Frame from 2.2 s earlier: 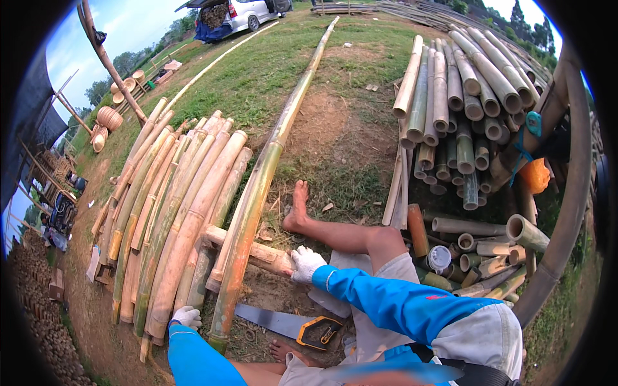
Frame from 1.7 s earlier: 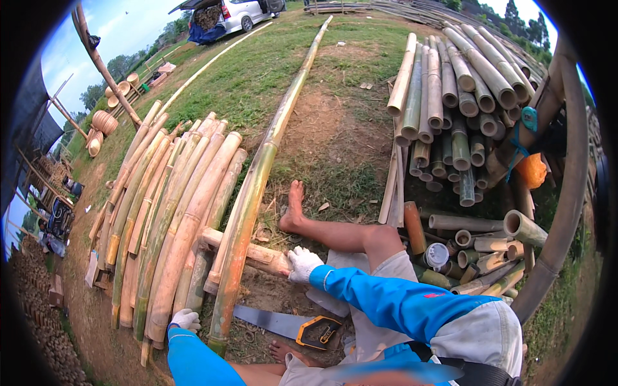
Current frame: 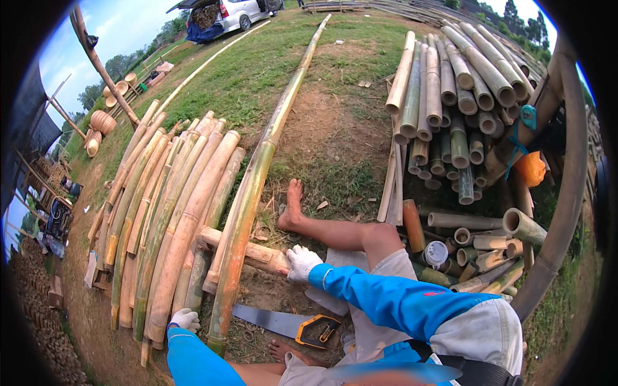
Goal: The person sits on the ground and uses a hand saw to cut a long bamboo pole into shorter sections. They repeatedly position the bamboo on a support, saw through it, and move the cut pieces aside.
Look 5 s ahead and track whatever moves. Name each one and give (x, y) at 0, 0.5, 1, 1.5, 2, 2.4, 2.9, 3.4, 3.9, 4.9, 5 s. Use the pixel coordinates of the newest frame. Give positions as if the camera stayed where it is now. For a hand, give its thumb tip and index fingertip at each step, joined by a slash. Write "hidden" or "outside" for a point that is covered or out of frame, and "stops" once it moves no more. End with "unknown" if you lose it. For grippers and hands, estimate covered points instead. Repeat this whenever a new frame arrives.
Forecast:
long green bamboo pole: (263, 153) (263, 153) (263, 153) (263, 153) (263, 153) (263, 153) (263, 153) (263, 153) (263, 153) (259, 167) (259, 167)
left hand: (196, 314)/(191, 310) (195, 314)/(193, 312) (195, 314)/(194, 312) (195, 314)/(192, 311) (196, 313)/(192, 310) (195, 313)/(193, 310) (196, 314)/(190, 310) (195, 314)/(191, 310) (196, 314)/(191, 310) (238, 277)/(223, 253) (243, 271)/(224, 249)

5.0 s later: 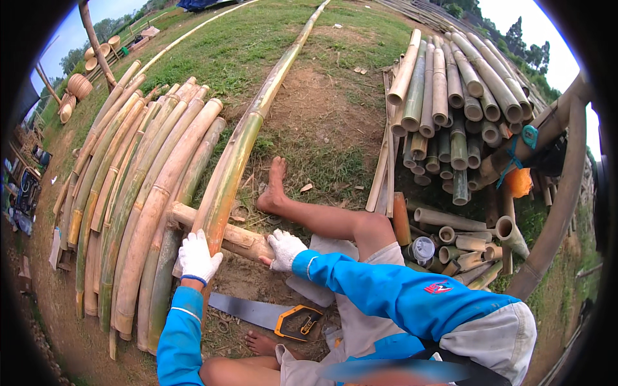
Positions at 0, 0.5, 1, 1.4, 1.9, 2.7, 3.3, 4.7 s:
long green bamboo pole: (245, 140) (241, 149) (225, 192) (217, 213) (209, 241) (186, 319) (195, 306) (189, 247)
left hand: (220, 256)/(199, 230) (231, 223)/(206, 207) (224, 262)/(197, 241) (211, 294)/(181, 273) (213, 331)/(192, 318) (194, 346)/(162, 328) (214, 307)/(196, 294) (220, 279)/(198, 248)
right hand: (263, 260)/(270, 238) (265, 258)/(271, 235) (269, 251)/(274, 230) (269, 248)/(272, 227) (271, 248)/(274, 226) (268, 242)/(273, 221) (275, 237)/(279, 216) (274, 250)/(275, 229)

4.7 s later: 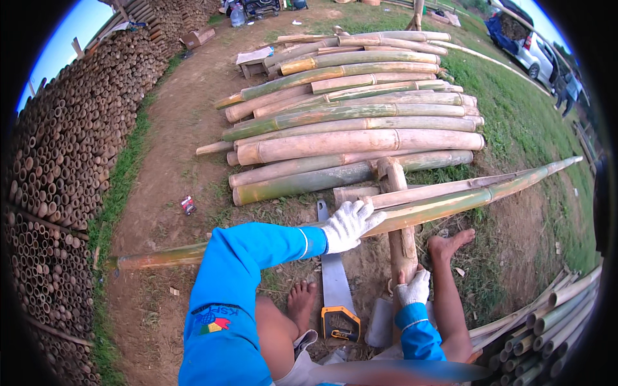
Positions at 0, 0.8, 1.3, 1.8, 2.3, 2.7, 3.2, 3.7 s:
long green bamboo pole: (410, 214) (369, 223) (276, 268) stops
thin pale bamboo stick: (444, 188) (444, 188) (435, 185) (399, 203) (349, 240) (337, 260) (306, 255) (262, 249)
left hand: (360, 240)/(382, 209) (288, 260)/(298, 223) (379, 211)/(366, 201) (290, 253)/(285, 225) (210, 311)/(197, 297) (258, 296)/(251, 277) (221, 287)/(217, 279) (160, 268)/(161, 262)
right hand: (401, 274)/(419, 265) (403, 274)/(420, 266) (409, 266)/(423, 259) (423, 244)/(418, 243) (400, 210)/(383, 211) (318, 271)/(310, 258) (423, 238)/(414, 230) (408, 228)/(395, 220)

